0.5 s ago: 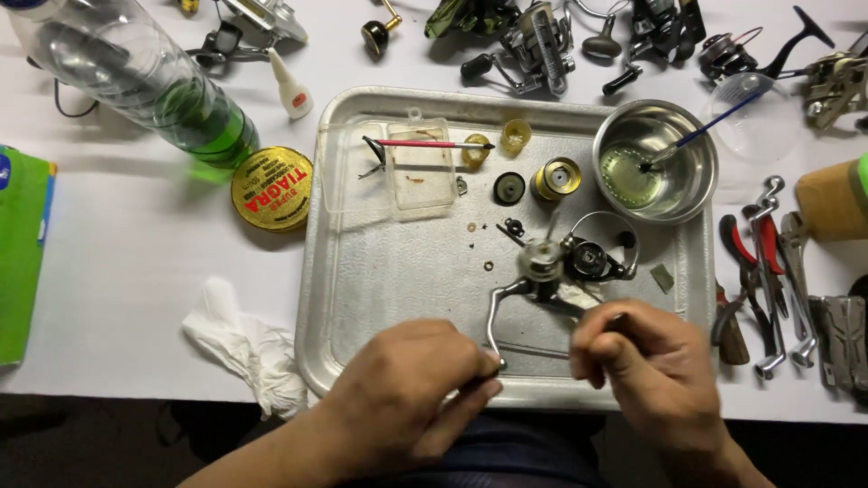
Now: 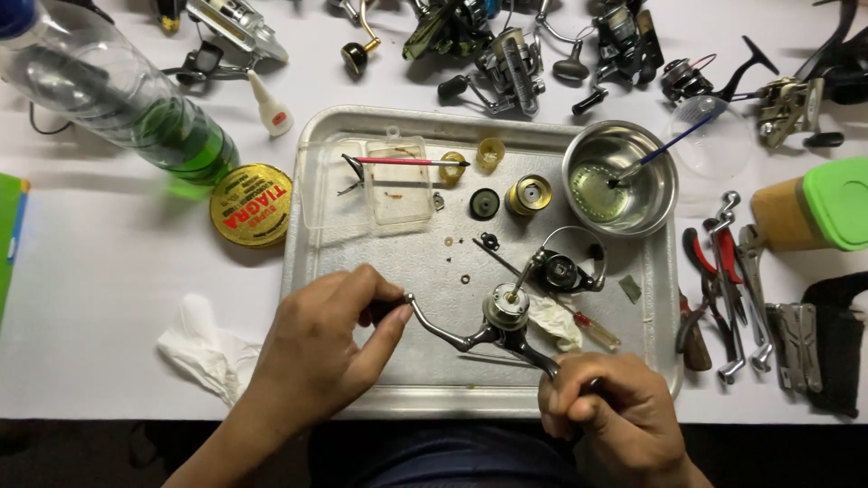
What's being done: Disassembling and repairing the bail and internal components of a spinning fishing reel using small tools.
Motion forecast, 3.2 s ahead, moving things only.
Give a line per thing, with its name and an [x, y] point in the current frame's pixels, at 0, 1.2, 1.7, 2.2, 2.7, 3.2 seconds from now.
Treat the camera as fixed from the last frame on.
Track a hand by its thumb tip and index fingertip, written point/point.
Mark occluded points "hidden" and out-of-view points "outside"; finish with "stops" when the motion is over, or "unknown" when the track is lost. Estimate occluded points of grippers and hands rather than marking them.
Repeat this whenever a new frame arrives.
spinning reel body with crank handle: [505, 323] [480, 325] [436, 316] [417, 313] [422, 324] [425, 323]
left hand: [405, 312]/[393, 304] [483, 382]/[460, 303] [441, 327]/[429, 297] [423, 327]/[410, 298] [433, 340]/[417, 314] [436, 340]/[418, 312]
right hand: [580, 403]/[562, 411] [558, 384]/[538, 392] [555, 377]/[562, 327] [605, 265]/[537, 234] [596, 279]/[558, 236] [565, 292]/[593, 218]

